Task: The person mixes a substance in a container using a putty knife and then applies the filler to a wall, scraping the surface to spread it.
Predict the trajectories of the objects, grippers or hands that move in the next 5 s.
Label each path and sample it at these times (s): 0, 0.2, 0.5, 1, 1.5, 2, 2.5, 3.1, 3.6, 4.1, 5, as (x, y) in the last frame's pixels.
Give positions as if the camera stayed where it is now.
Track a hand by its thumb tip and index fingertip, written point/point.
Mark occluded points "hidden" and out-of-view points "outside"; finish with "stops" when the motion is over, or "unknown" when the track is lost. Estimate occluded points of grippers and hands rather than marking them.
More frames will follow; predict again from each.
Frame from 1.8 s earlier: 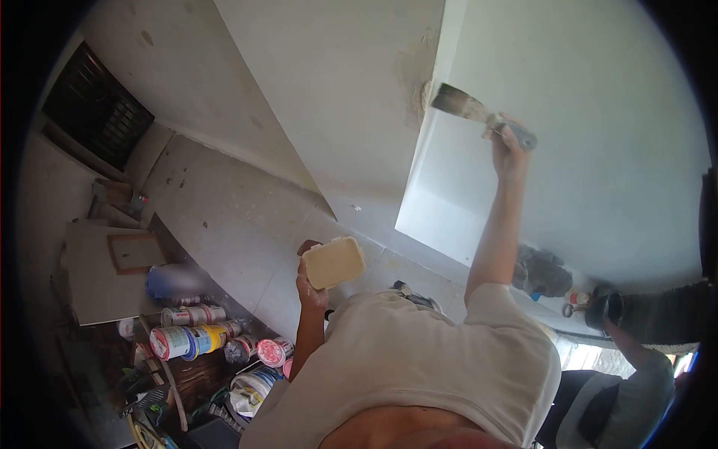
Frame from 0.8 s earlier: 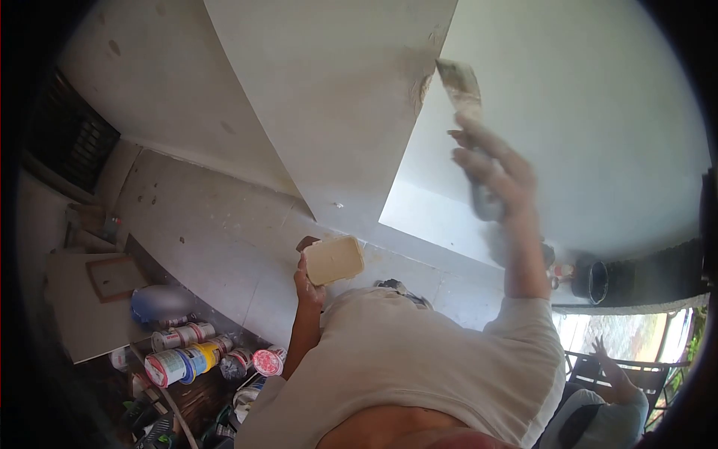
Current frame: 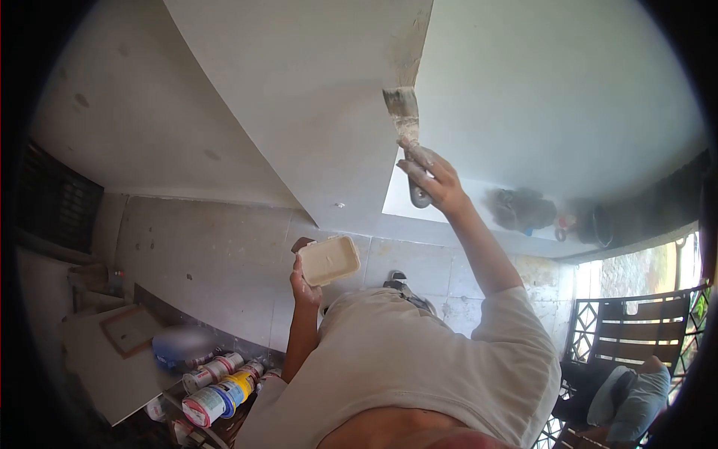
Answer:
putty knife with dark handle: (409, 143) (438, 131) (439, 71) (494, 80) (452, 99) (435, 67) (433, 74) (430, 51) (445, 78) (488, 42) (483, 48)
right hand: (406, 172)/(401, 162) (432, 144)/(442, 130) (434, 70)/(436, 68) (506, 76)/(510, 68) (445, 101)/(453, 89) (419, 53)/(443, 59) (414, 68)/(442, 72) (416, 37)/(438, 39) (428, 71)/(453, 75) (492, 27)/(499, 28) (496, 36)/(499, 39)

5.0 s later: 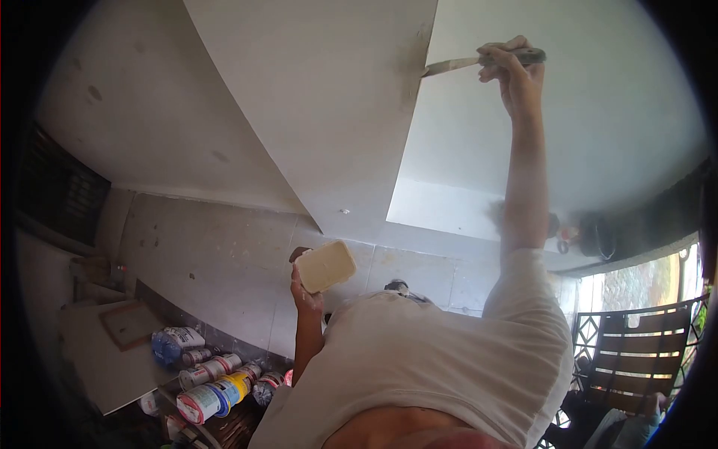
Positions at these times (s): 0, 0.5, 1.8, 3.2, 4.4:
putty knife with dark handle: (482, 61) (451, 95) (472, 81) (470, 107) (446, 115)
right hand: (495, 48)/(499, 51) (442, 85)/(446, 86) (504, 80)/(496, 73) (496, 128)/(495, 113) (463, 129)/(461, 117)

